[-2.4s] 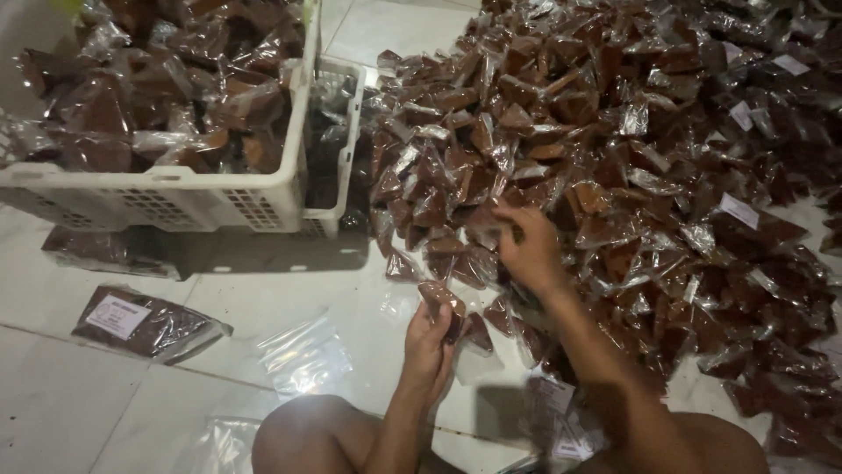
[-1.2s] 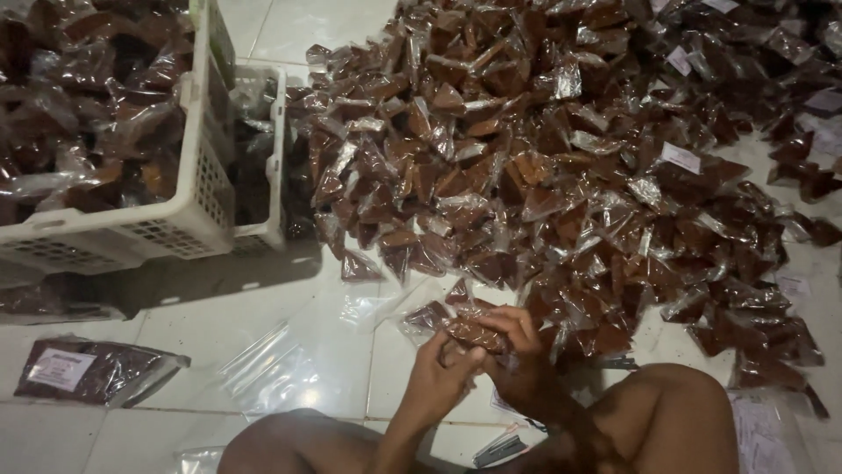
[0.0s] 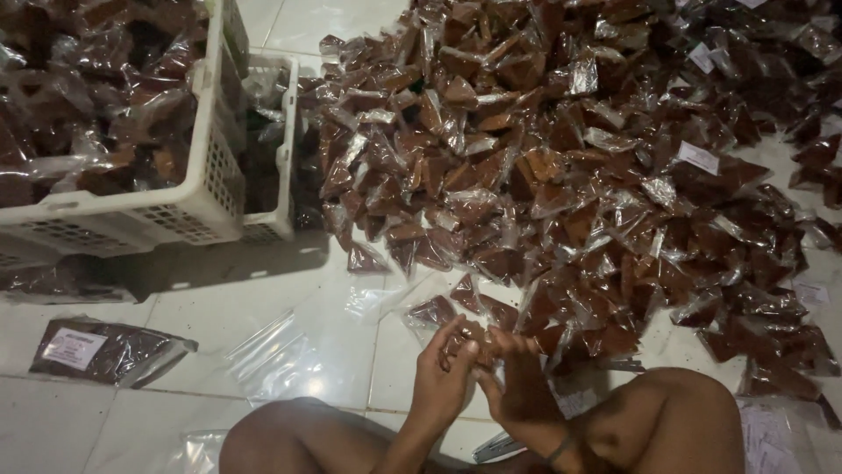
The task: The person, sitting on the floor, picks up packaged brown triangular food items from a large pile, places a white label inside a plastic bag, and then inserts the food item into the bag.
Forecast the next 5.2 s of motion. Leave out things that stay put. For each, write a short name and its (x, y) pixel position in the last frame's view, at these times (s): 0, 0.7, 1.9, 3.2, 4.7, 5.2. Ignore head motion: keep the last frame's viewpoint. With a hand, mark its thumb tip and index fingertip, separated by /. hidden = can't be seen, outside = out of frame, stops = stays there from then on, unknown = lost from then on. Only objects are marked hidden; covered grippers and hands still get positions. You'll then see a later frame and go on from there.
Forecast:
clear plastic bag: (429, 316) (434, 328) (430, 304) (404, 297) (419, 301) (411, 301)
wrapped brown triangular snack: (471, 345) (473, 387) (463, 331) (404, 296) (411, 293) (402, 288)
wrapped brown triangular snack: (484, 345) (479, 390) hidden hidden hidden hidden
wrapped brown triangular snack: hidden hidden hidden (452, 315) (511, 323) (489, 336)
wrapped brown triangular snack: hidden hidden (488, 264) (483, 263) (521, 319) (494, 339)
left hand: (472, 349)/(465, 318) (433, 361)/(402, 325) (461, 350)/(454, 317) (436, 308)/(445, 291) (446, 346)/(437, 306) (425, 342)/(432, 312)
right hand: (477, 373)/(490, 329) (494, 412)/(492, 378) (455, 352)/(465, 315) (480, 281)/(491, 250) (511, 334)/(515, 304) (489, 357)/(505, 312)

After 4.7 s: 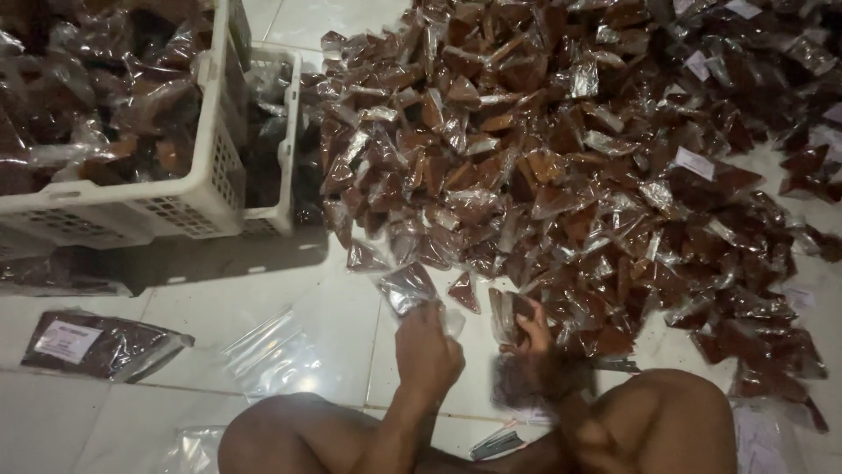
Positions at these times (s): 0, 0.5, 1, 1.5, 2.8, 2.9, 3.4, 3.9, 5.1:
wrapped brown triangular snack: (507, 320) (485, 332) (478, 364) (468, 347) (432, 302) (432, 300) hidden hidden hidden
wrapped brown triangular snack: (516, 316) (490, 335) (485, 364) (476, 347) hidden hidden hidden hidden hidden
wrapped brown triangular snack: hidden hidden hidden hidden hidden hidden (525, 303) (444, 328) (488, 317)
left hand: (442, 340)/(434, 301) (423, 337)/(430, 307) (431, 337)/(428, 328) (433, 361)/(445, 323) (457, 369)/(447, 351) (444, 353)/(433, 328) (473, 357)/(446, 307) (421, 308)/(454, 291) (452, 339)/(456, 338)
right hand: (507, 331)/(511, 301) (484, 353)/(501, 309) (487, 384)/(490, 327) (476, 366)/(481, 332) (450, 329)/(460, 295) (445, 334)/(457, 282) (512, 312)/(507, 291) (535, 210)/(545, 184) (497, 336)/(485, 301)

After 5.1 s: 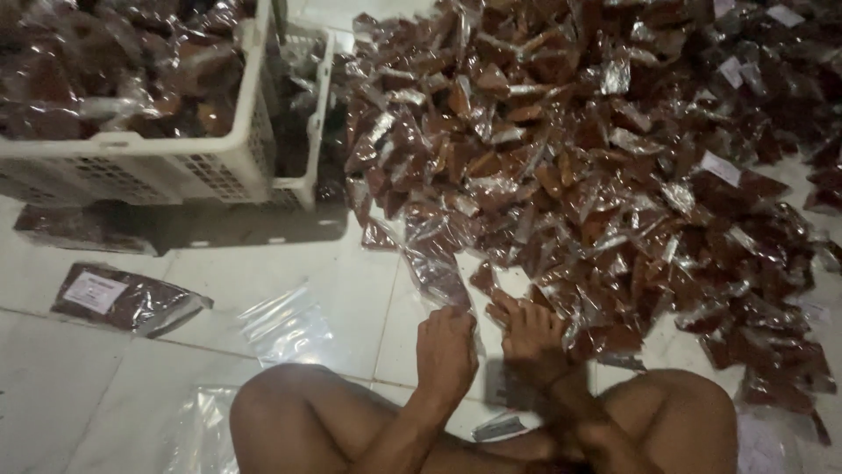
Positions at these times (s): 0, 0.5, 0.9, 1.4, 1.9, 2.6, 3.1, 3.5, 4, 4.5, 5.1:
clear plastic bag: (439, 279) (440, 285) (440, 282) (445, 292) (430, 285) (428, 287) (426, 286) (424, 288) (428, 289) stops
white paper label: hidden hidden hidden hidden hidden (527, 341) (500, 353) (490, 360) (483, 375) (484, 361) (451, 330)
wrapped brown triangular snack: (503, 313) (484, 347) (463, 326) (452, 310) hidden hidden hidden hidden hidden hidden hidden
left hand: (468, 330)/(472, 330) (446, 361)/(423, 321) (453, 342)/(438, 305) (471, 345)/(477, 340) (458, 331)/(459, 328) (471, 342)/(467, 330) (477, 336)/(477, 341) (476, 343)/(476, 346) (464, 358)/(460, 362) (473, 367)/(468, 375) (477, 383)/(471, 390)
right hand: (510, 333)/(501, 297) (490, 370)/(495, 350) (461, 346)/(455, 331) (482, 350)/(468, 297) (495, 342)/(497, 312) (535, 346)/(539, 341) (503, 357)/(505, 364) (496, 358)/(496, 343) (486, 375)/(492, 383) (484, 367)/(485, 373) (474, 348)/(471, 342)

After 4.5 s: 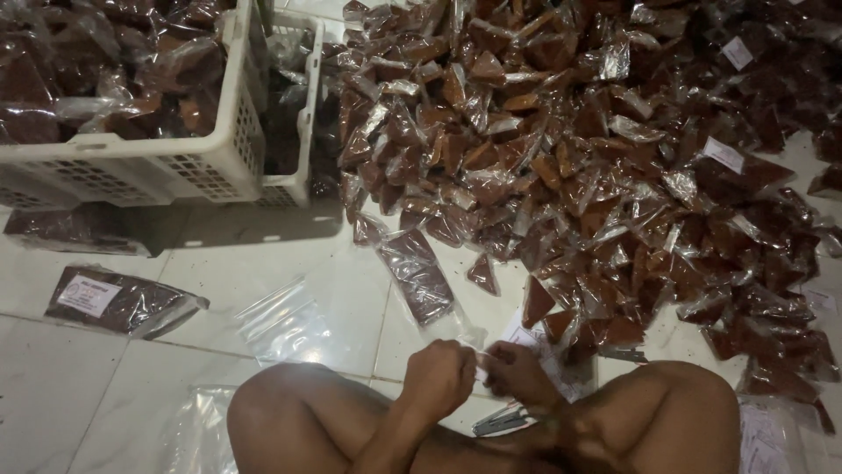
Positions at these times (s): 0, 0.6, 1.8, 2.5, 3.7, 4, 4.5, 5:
white paper label: (480, 355) (447, 324) (433, 330) (436, 324) (434, 329) (437, 330) (433, 321) (434, 317)
left hand: (469, 364)/(464, 370) (473, 379)/(467, 386) (404, 309)/(402, 279) (423, 305)/(402, 279) (419, 314)/(405, 282) (421, 312)/(405, 279) (413, 301)/(420, 288) (421, 305)/(418, 287)
right hand: (481, 361)/(482, 367) (470, 342)/(468, 337) (431, 327)/(447, 309) (436, 326)/(449, 309) (429, 327)/(445, 302) (433, 325)/(449, 302) (429, 316)/(446, 299) (434, 303)/(447, 294)

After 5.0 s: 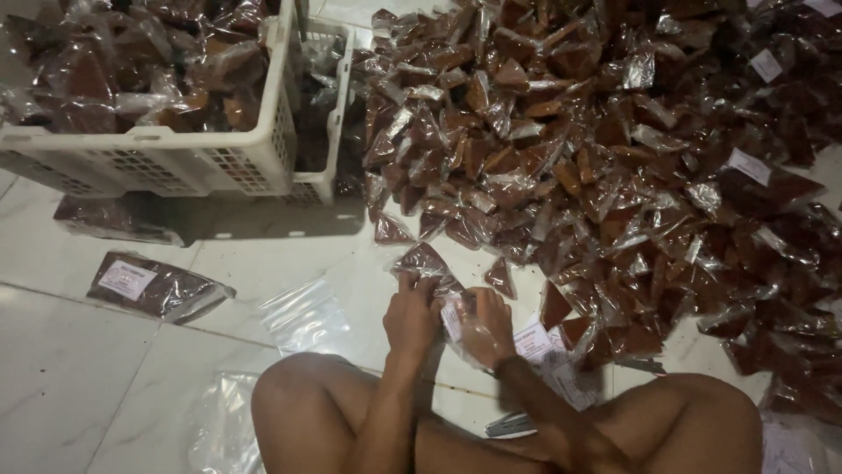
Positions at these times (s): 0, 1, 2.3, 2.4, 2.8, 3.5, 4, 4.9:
clear plastic bag: (439, 287) (438, 289) (445, 272) (450, 273) (433, 234) (436, 263) (436, 263) (462, 274)
white paper label: (453, 317) (443, 296) (444, 285) (444, 286) hidden hidden (431, 282) (440, 288)
wrapped brown triangular snack: hidden hidden hidden (485, 227) (445, 222) (420, 264) (468, 299) (550, 299)
wrapped brown triangular snack: hidden hidden hidden hidden hidden (465, 167) (508, 291) (559, 302)
left hand: (441, 304)/(438, 286) (429, 293)/(416, 278) (450, 312)/(428, 268) (464, 308)/(433, 268) (467, 278)/(438, 232) (387, 255)/(422, 235) (449, 281)/(473, 266) (499, 360)/(480, 323)
right hand: (453, 303)/(466, 295) (446, 317)/(468, 305) (500, 276)/(488, 260) (525, 231)/(492, 201) (445, 240)/(442, 234) (452, 180)/(462, 149) (512, 316)/(511, 282) (544, 312)/(543, 279)

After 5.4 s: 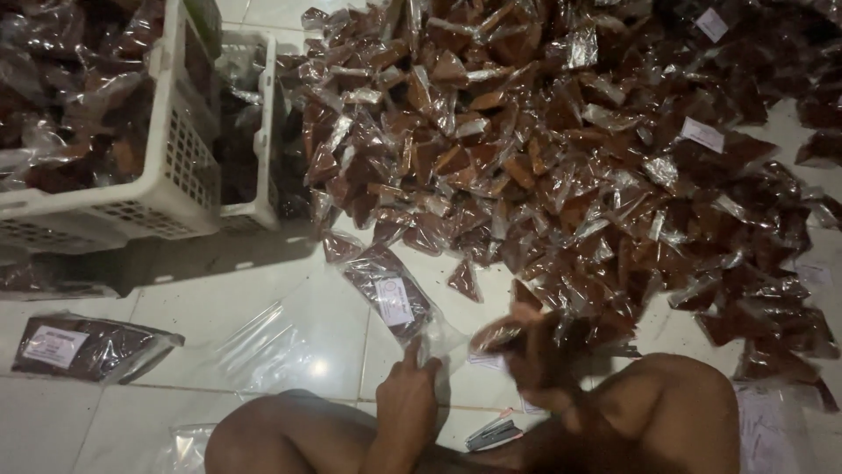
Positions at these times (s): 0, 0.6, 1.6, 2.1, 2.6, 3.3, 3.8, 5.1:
clear plastic bag: (395, 302) (400, 311) (410, 306) (420, 323) (439, 356) (471, 414) (475, 407) (460, 407)
white paper label: (393, 302) (398, 307) (409, 312) (391, 295) hidden hidden hidden hidden
wrapped brown triangular snack: (500, 337) (447, 344) hidden hidden hidden hidden hidden hidden
left hand: (435, 390)/(437, 361) (458, 374)/(462, 333) (470, 391)/(474, 385) (416, 364)/(408, 318) (456, 385)/(448, 323) (466, 365)/(476, 364) (481, 409)/(484, 381) (477, 403)/(472, 358)
right hand: (491, 351)/(500, 308) (460, 371)/(474, 333) (450, 342)/(449, 308) (477, 366)/(469, 321) unknown

